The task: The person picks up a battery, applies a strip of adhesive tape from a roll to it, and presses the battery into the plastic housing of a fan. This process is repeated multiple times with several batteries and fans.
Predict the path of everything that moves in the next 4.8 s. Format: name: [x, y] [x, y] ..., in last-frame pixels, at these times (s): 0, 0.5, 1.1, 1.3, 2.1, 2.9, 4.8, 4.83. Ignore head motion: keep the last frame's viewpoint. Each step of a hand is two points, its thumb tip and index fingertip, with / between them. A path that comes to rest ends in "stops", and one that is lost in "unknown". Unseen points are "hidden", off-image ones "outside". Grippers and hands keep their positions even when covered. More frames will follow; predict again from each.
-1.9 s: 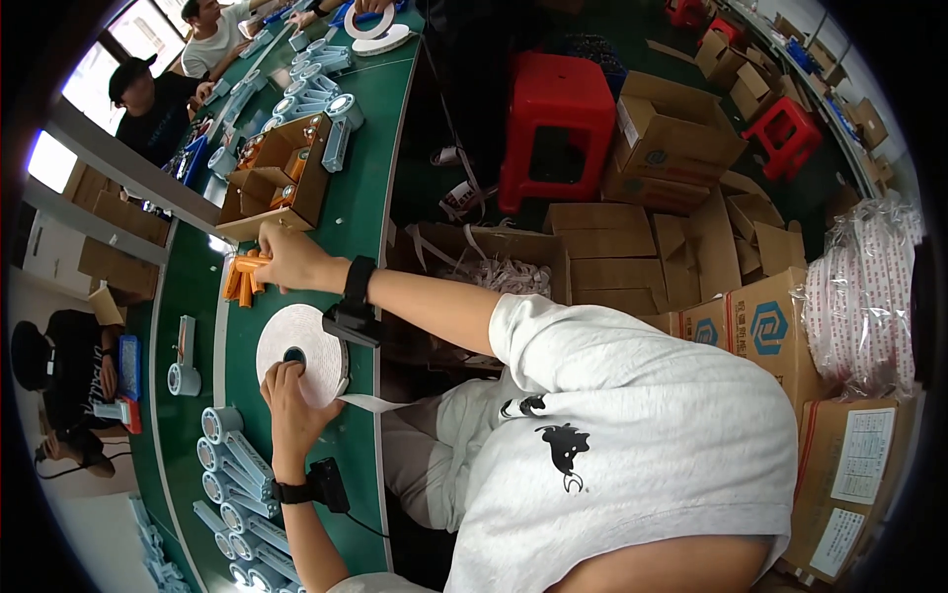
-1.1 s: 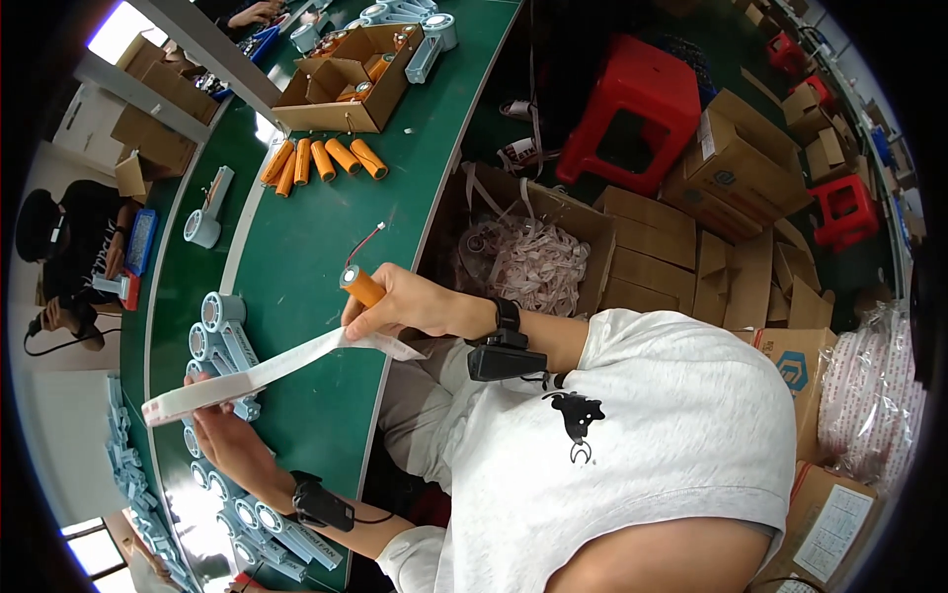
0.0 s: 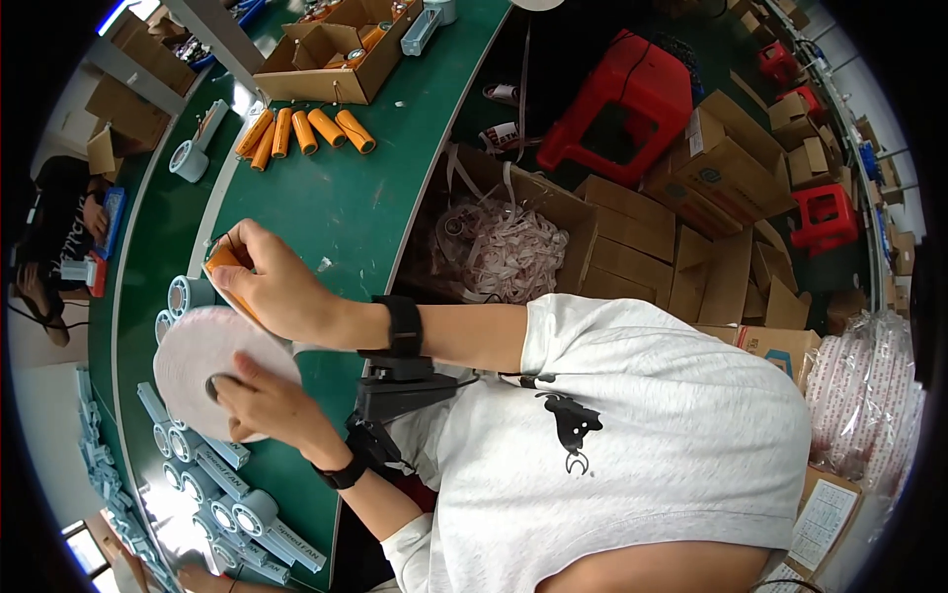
white foam tape roll: [222, 378] [249, 253] [273, 292] [281, 257] [281, 257] [281, 257] [228, 293] [204, 304]
orange battery with wire: [231, 276] [305, 154] [340, 95] [266, 333] hidden hidden [197, 175] [197, 175]
orange battery with wire: [355, 132] [355, 132] [355, 132] [355, 132] [355, 132] [355, 132] [353, 314] [349, 326]
light blue fan housing: [193, 298] [193, 298] [193, 298] [193, 298] [276, 359] [254, 366] [209, 129] [209, 129]
left hand: [232, 355]/[242, 379] [269, 242]/[268, 263] [283, 306]/[277, 319] [235, 275]/[228, 263] [281, 371]/[272, 365] [284, 370]/[263, 379] [288, 343]/[225, 296] [280, 345]/[209, 300]
right hand: [215, 271]/[217, 266] [298, 110]/[300, 110] [321, 67]/[315, 64] [260, 341]/[241, 325] [407, 368]/[402, 360] [309, 356]/[296, 349] [334, 357]/[355, 343] [332, 365]/[350, 350]

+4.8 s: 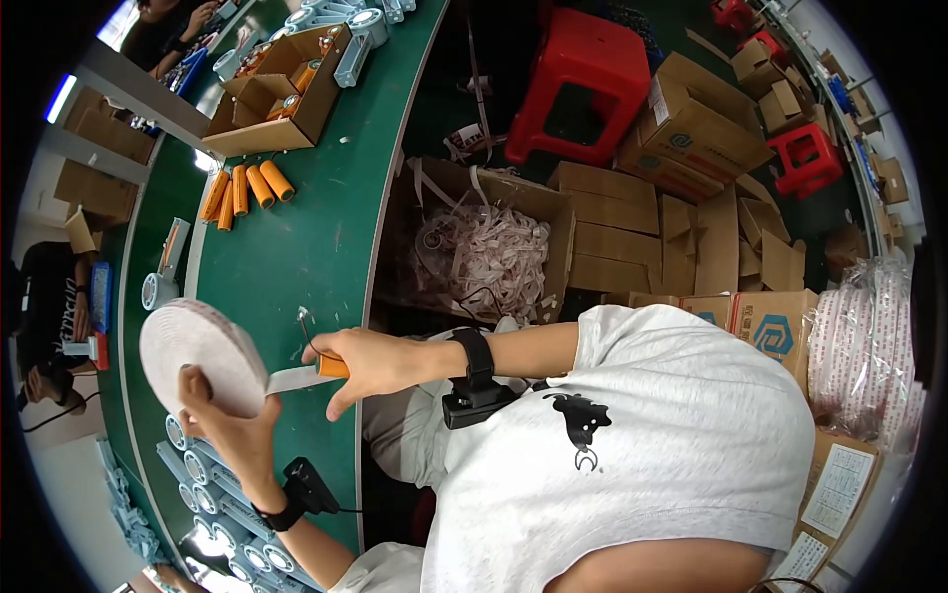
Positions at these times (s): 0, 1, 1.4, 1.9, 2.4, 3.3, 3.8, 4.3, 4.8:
white foam tape roll: [201, 365] [202, 457] [211, 464] [219, 436] [262, 310] stops
orange battery with wire: [335, 365] [213, 426] [201, 377] [219, 332] [254, 411] [363, 391] [325, 407] [314, 409] [280, 349]
light blue fan housing: [182, 434] [182, 434] [182, 434] [182, 434] [182, 434] [300, 432] [294, 434] [285, 436] [269, 429]
left hand: [278, 390]/[205, 360] [226, 452]/[182, 483] [198, 457]/[175, 494] [225, 398]/[195, 412] [218, 348]/[204, 322] [316, 429]/[304, 421] [318, 421]/[303, 417] [318, 419]/[304, 418] [270, 435]/[265, 429]
right hand: [325, 403]/[340, 387] [223, 443]/[208, 427] [194, 396]/[186, 372] [212, 349]/[207, 338] [267, 430]/[239, 426] [366, 405]/[351, 396] [334, 410]/[314, 401] [335, 406]/[320, 407] [270, 342]/[261, 303]

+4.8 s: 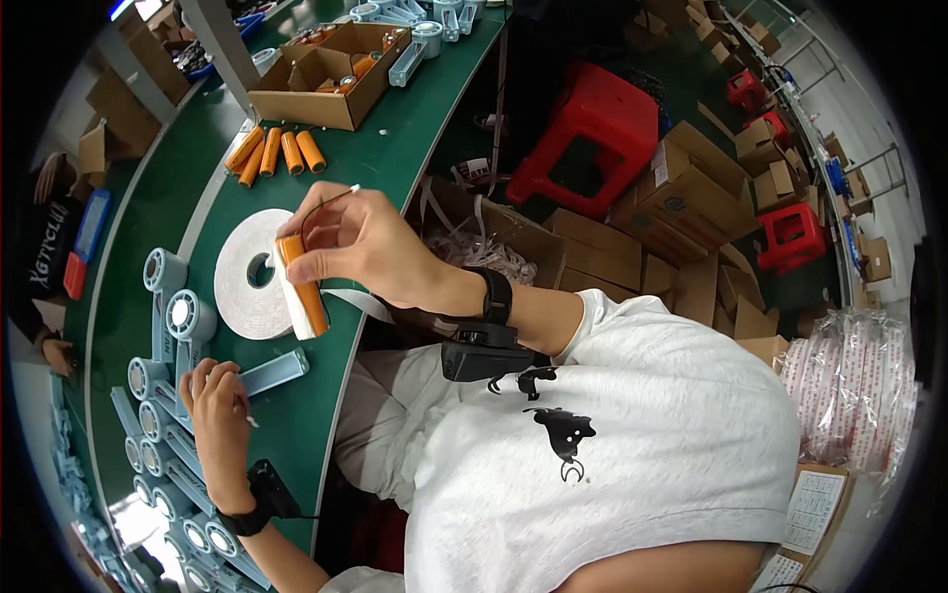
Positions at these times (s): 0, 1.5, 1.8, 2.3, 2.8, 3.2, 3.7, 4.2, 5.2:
white foam tape roll: [259, 273] [266, 268] [225, 256] [130, 346] [144, 368] [156, 369] [180, 324] [303, 250] [298, 220]
orange battery with wire: [304, 285] [385, 241] [346, 285] [390, 137] [203, 305] [221, 261] [240, 221] [310, 132] [247, 338]
light blue fan housing: [249, 382] [260, 355] [260, 355] [260, 355] [260, 355] [260, 355] [260, 355] [260, 355] [223, 368]
left hand: [238, 399]/[236, 391] [288, 327]/[261, 265] [271, 293]/[213, 256] [129, 362]/[122, 347] [164, 354]/[132, 361] [175, 343]/[167, 367] [219, 300]/[197, 331] [294, 245]/[290, 235] [239, 386]/[235, 389]
right hand: [290, 280]/[290, 239] [375, 215]/[357, 216] [330, 282]/[319, 271] [364, 192]/[356, 137] [195, 334]/[171, 293] [203, 278]/[193, 265] [225, 213]/[217, 216] [341, 78]/[298, 73] [240, 353]/[218, 333]

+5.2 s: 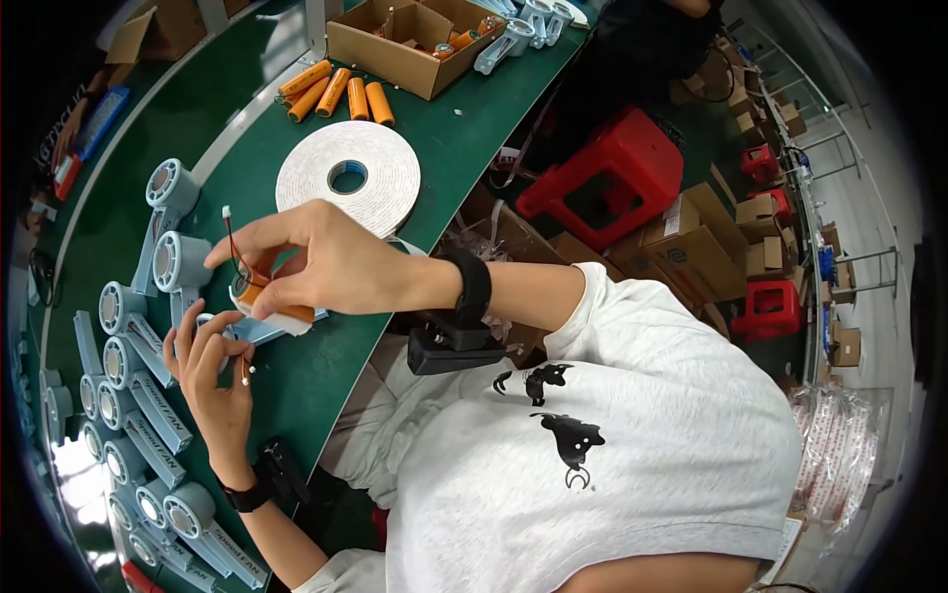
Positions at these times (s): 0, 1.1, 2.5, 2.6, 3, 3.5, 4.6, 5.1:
orange battery with wire: [275, 301] [263, 326] [294, 310] [290, 306] [305, 263] [395, 336] [420, 407] [395, 412]
left hand: [237, 352]/[233, 356] [240, 360]/[225, 371] [247, 355]/[234, 361] [244, 355]/[232, 359] [240, 350]/[229, 324] [383, 377]/[366, 362] [359, 445]/[296, 466] [383, 427]/[366, 414]
right hand: [263, 318]/[238, 288] [271, 342]/[258, 329] [303, 316]/[286, 314] [298, 310]/[283, 306] [329, 234]/[309, 202] [408, 333]/[403, 302] [421, 413]/[421, 396] [416, 431]/[404, 409]

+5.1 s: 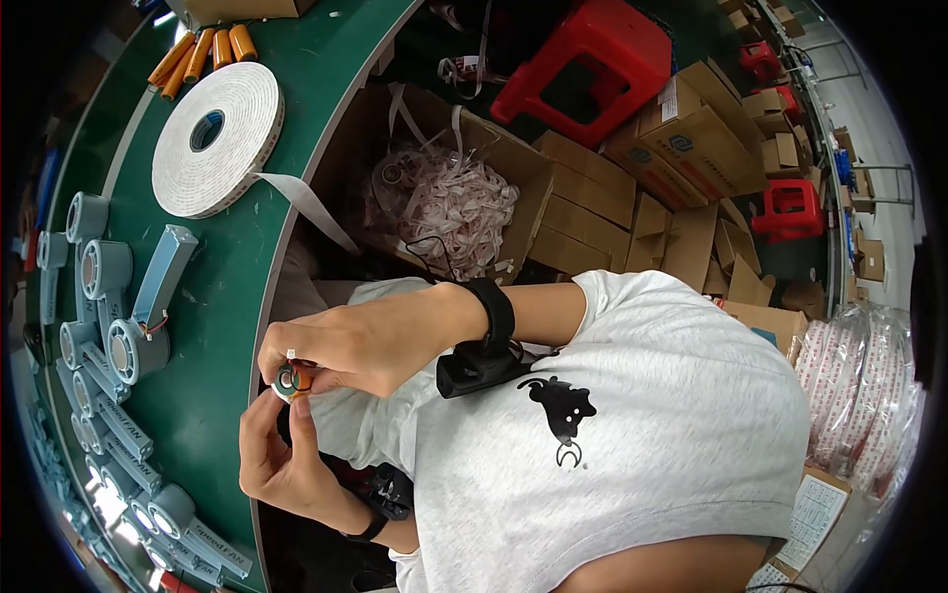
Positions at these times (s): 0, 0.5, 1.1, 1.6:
orange battery with wire: [293, 381] [370, 309] [391, 276] [411, 227]
left hand: [294, 398]/[272, 386] [345, 328]/[339, 316] [372, 277]/[368, 275] [401, 262]/[394, 260]
right hand: [315, 403]/[283, 380] [369, 319]/[347, 292] [382, 276]/[374, 261] [395, 207]/[395, 205]

